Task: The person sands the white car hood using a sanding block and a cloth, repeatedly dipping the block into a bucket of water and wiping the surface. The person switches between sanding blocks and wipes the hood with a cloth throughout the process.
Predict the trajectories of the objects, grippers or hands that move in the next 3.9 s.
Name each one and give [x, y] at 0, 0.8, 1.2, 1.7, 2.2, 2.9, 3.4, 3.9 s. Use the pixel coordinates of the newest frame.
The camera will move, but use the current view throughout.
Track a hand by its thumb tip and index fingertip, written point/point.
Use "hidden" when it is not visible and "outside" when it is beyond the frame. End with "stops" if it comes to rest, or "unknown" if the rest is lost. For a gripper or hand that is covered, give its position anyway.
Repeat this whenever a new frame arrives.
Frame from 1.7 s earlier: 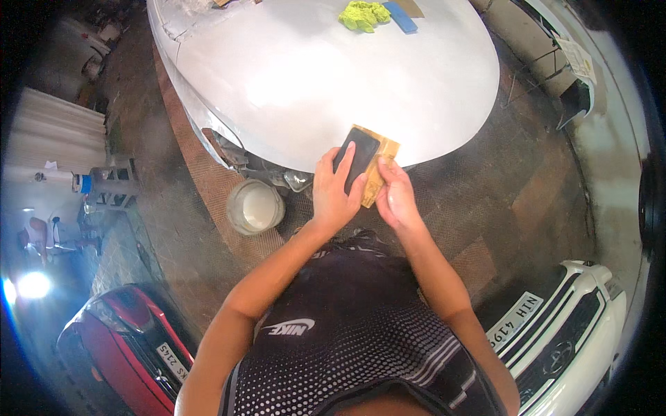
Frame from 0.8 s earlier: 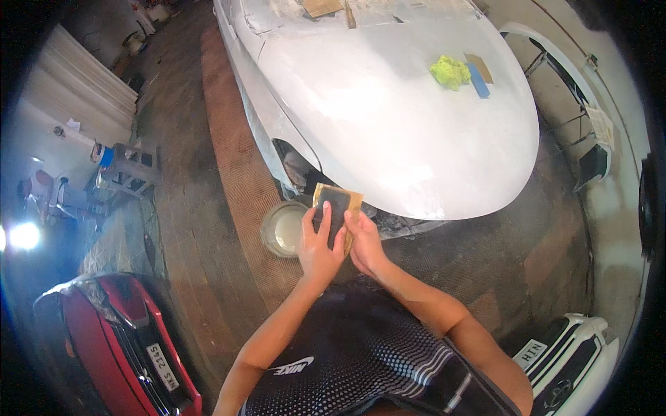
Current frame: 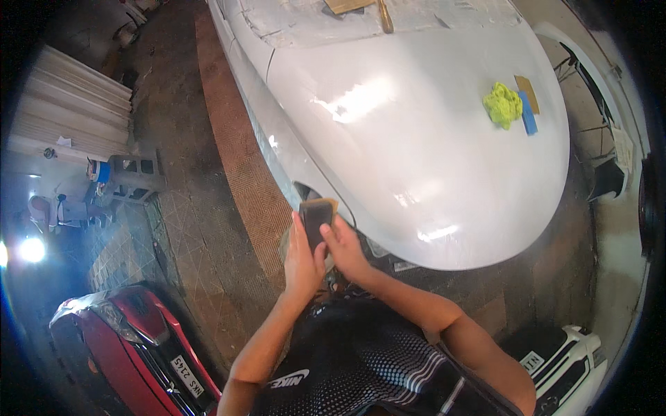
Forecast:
black sanding block: [316, 224] [309, 267] [331, 244] [288, 245] [387, 134] [403, 159] [398, 158] [387, 149]
yellow-brown sandpaper sheet: [330, 208] hidden hidden [287, 227] [377, 122] hidden hidden hidden
left hand: [317, 242]/[295, 213] [309, 278]/[297, 264] [303, 276]/[297, 268] [295, 262]/[283, 246] [291, 97]/[271, 92] [286, 99]/[265, 98] stops
right hand: [320, 230]/[318, 218] [302, 259]/[318, 258] [322, 249]/[324, 239] [284, 246]/[293, 233] [384, 152]/[380, 133] [396, 159]/[383, 147] [392, 161]/[378, 150] [384, 155]/[367, 144]

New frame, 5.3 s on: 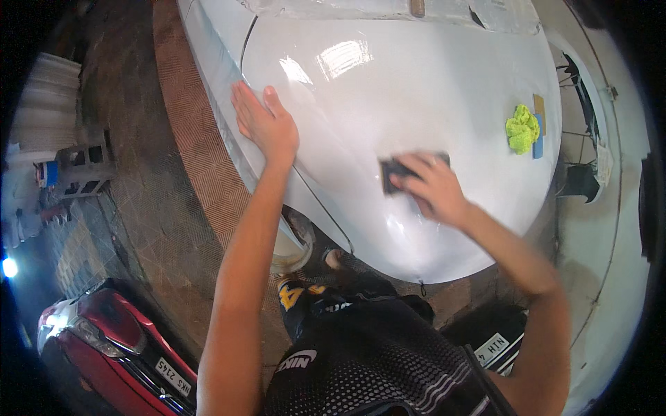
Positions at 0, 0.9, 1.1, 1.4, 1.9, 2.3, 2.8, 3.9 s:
black sanding block: [408, 174] [393, 134] [335, 30] [424, 209] [424, 192] [349, 60] [328, 41] [419, 193]
left hand: [270, 87]/[238, 83] [272, 87]/[240, 83] [289, 85]/[257, 79] [269, 87]/[238, 83] [266, 84]/[235, 81] [271, 84]/[242, 79] unknown
right hand: [402, 173]/[385, 163] [387, 141]/[373, 126] [336, 49]/[324, 36] [415, 202]/[398, 193] [421, 197]/[407, 190] [353, 82]/[342, 71] [330, 63]/[318, 47] [416, 194]/[397, 183]

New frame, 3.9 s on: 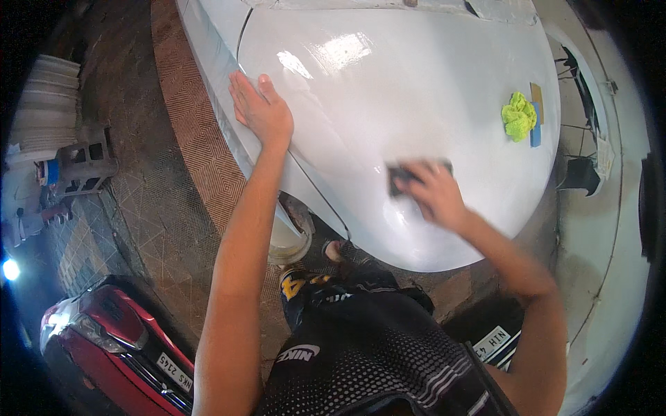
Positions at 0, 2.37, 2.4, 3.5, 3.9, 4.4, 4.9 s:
black sanding block: [413, 178] [322, 26] [331, 50] [330, 65] [342, 51] [366, 106] [373, 121]
left hand: [265, 77]/[237, 73] [285, 79]/[254, 72] [278, 81]/[248, 75] [264, 75]/[235, 71] [269, 72]/[240, 68] unknown
right hand: [410, 179]/[391, 168] [337, 59]/[320, 42] [341, 76]/[324, 59] [341, 86]/[327, 68] [350, 85]/[331, 64] [377, 123]/[359, 104] [374, 138]/[358, 120]

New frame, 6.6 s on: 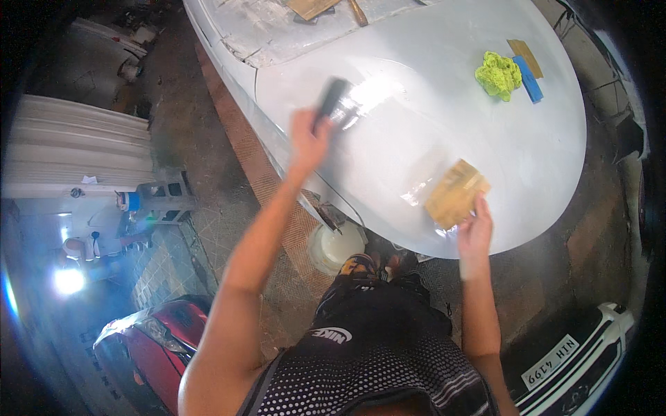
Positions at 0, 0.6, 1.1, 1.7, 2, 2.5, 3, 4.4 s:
black sanding block: [330, 103] [464, 193] [333, 74] [282, 87] [492, 176] [375, 136] [301, 156] [262, 70]
yellow-brown sandpaper sheet: [456, 194] [515, 264] [521, 289] [532, 283] [533, 261] [546, 273] [551, 262] [508, 288]
left hand: [327, 119]/[318, 113] [451, 201]/[453, 193] [338, 95]/[333, 88] [294, 101]/[283, 92] [473, 184]/[478, 173] [372, 158]/[369, 154] [320, 170]/[306, 165] [265, 88]/[262, 73]
right hand: [482, 197]/[472, 190] [534, 277]/[527, 267] [532, 297]/[527, 285] [542, 287]/[538, 280] [545, 265]/[541, 258] [554, 271]/[550, 265] [559, 265]/[555, 258] [516, 293]/[514, 285]

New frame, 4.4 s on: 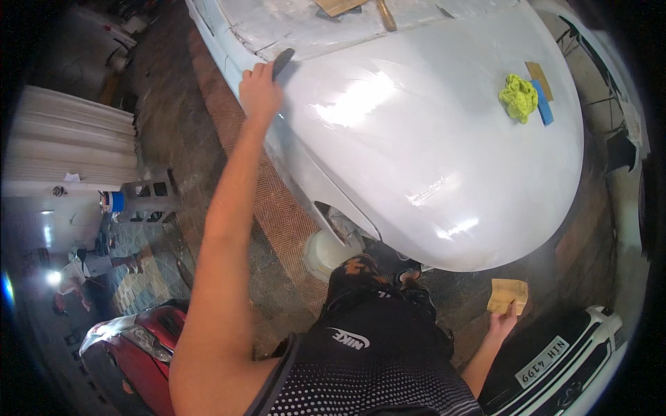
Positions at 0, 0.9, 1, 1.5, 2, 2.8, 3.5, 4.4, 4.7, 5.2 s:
black sanding block: [279, 66] [429, 54] [484, 99] [309, 52] [504, 178] [439, 256] [367, 275] [333, 247] [349, 245] [281, 275]
yellow-brown sandpaper sheet: [508, 296] [513, 303] [517, 290] [511, 306] [521, 218] [458, 252] [387, 268] hidden hidden hidden
left hand: [281, 86]/[279, 68] [422, 74]/[419, 62] [471, 109]/[471, 95] [321, 66]/[308, 61] [500, 197]/[501, 171] [445, 273]/[447, 252] [367, 299]/[343, 272] [326, 242]/[325, 245] [334, 243]/[342, 242] [271, 269]/[276, 258]
right hand: [516, 301]/[513, 294] [520, 306]/[519, 298] [524, 299]/[523, 291] [520, 307]/[517, 300] [532, 229]/[526, 216] [456, 259]/[444, 253] [374, 278]/[373, 269] [349, 239]/[349, 242] [353, 237]/[352, 240] [294, 247]/[292, 241]

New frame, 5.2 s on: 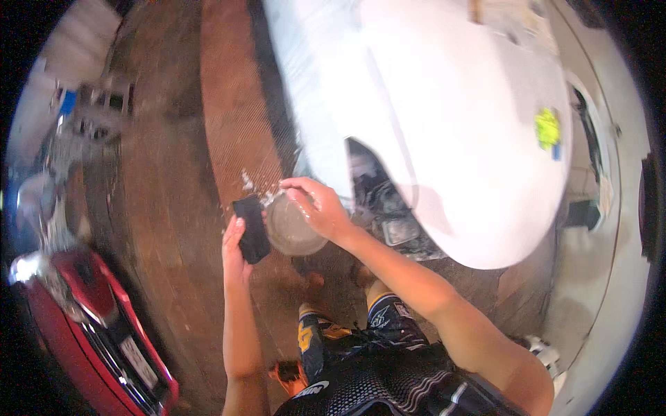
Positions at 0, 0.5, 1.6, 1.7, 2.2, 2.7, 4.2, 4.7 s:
black sanding block: [251, 229] [414, 65] [407, 5] [453, 35] [426, 9] [403, 10] [413, 9] [392, 6]
left hand: [241, 217]/[249, 203] [424, 78]/[408, 54] [425, 14]/[410, 5] [448, 32]/[440, 20] [440, 21]/[428, 10] [411, 18]/[398, 8] [433, 19]/[421, 10] [407, 14]/[392, 2]
right hand: [292, 190]/[287, 183] [509, 105]/[514, 93] [499, 83]/[506, 71] [499, 84]/[506, 73] [502, 84]/[512, 76] stops

